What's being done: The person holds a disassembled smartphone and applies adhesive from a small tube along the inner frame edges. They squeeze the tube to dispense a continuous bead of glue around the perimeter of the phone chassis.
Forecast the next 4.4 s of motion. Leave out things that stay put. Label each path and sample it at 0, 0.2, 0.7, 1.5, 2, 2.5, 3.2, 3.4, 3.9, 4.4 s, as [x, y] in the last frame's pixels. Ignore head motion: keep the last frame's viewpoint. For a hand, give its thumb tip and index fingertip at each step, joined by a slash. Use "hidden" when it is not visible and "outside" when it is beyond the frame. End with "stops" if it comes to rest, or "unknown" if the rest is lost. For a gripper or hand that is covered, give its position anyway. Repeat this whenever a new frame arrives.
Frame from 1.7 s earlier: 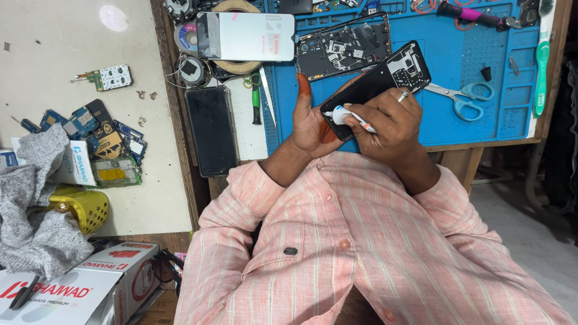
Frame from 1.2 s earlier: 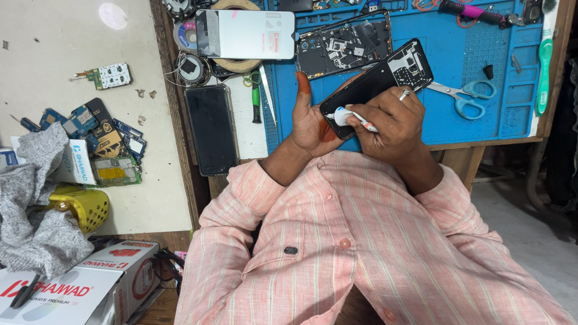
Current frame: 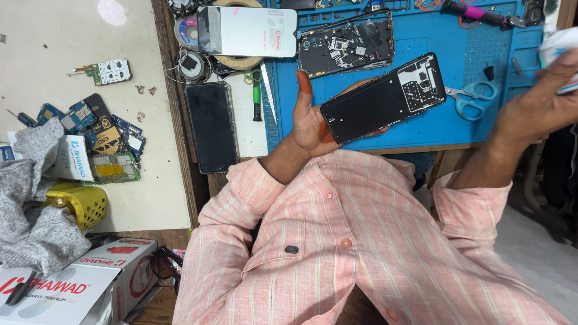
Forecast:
black smartphone chassis frame: [384, 99] [380, 96] [372, 83] [373, 82] [362, 60] [364, 92] [348, 121] [327, 78] [342, 78] [345, 59]
white adhesive tube: [562, 54] [536, 51] [530, 44] [559, 44] [528, 21] [537, 54] [467, 102] [421, 83] [367, 99] [367, 99]
small black tube cap: [490, 73] [490, 73] [490, 73] [490, 73] [490, 73] [490, 73] [490, 73] [490, 73] [482, 64] [474, 56]
left hand: [293, 75]/[377, 79] [290, 72]/[376, 76] [285, 69]/[372, 68] [276, 77]/[364, 72] [272, 60]/[362, 58] [275, 79]/[357, 79] [270, 100]/[344, 94] [246, 92]/[324, 71] [254, 80]/[338, 60] [259, 74]/[334, 61]
right hand: [571, 54]/[550, 53] [535, 48]/[521, 47] [538, 38]/[533, 34] [571, 32]/[570, 25] [549, 14]/[567, 2] [536, 48]/[551, 34] [472, 87]/[487, 70] [425, 89]/[433, 58] [443, 75]/[451, 64] [471, 67]/[477, 60]

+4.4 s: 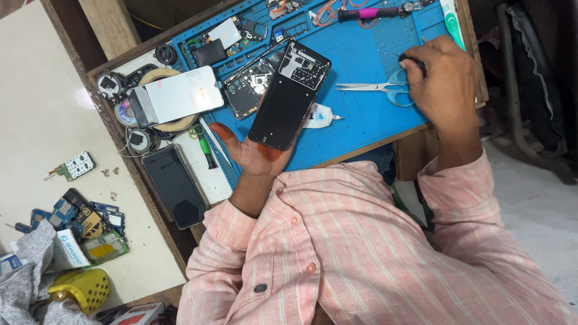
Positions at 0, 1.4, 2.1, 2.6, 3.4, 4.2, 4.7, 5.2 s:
black smartphone chassis frame: [290, 96] [298, 108] [298, 110] [301, 109] [305, 109] [301, 106] stops
white adhesive tube: [317, 116] [317, 116] [317, 116] [317, 116] [317, 116] [317, 116] [323, 128] [324, 130]
small black tube cap: [404, 59] [353, 131] [349, 126] [349, 124] [339, 126] stops
left hand: [218, 133]/[280, 100] [223, 137]/[281, 108] [223, 135]/[283, 109] [230, 130]/[291, 97] [231, 129]/[293, 97] [226, 126]/[291, 97] [225, 126]/[289, 94] [225, 128]/[293, 96]
right hand: [408, 67]/[410, 59] [354, 135]/[356, 128] [352, 129]/[351, 123] [351, 128]/[351, 121] [341, 131]/[342, 122] [337, 138]/[344, 121] [342, 130]/[348, 118] [327, 150]/[333, 116]

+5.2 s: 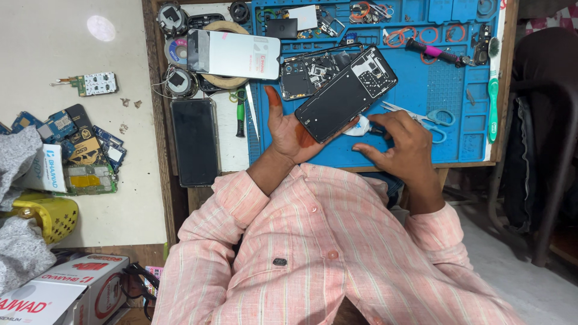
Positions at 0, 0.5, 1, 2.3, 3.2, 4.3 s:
black smartphone chassis frame: [346, 95] [348, 95] [356, 103] [363, 130] [363, 126] [360, 124]
white adhesive tube: [358, 127] [359, 128] [372, 128] [408, 86] stops
left hand: [261, 90]/[341, 84] [261, 95]/[341, 86] [265, 96]/[345, 93] [303, 104]/[366, 113] [291, 85]/[362, 96] [274, 115]/[324, 65]
right hand: [352, 148]/[371, 117] [349, 145]/[367, 115] [362, 136]/[379, 117] [395, 136]/[401, 99] [388, 137]/[400, 98] [383, 142]/[403, 107]

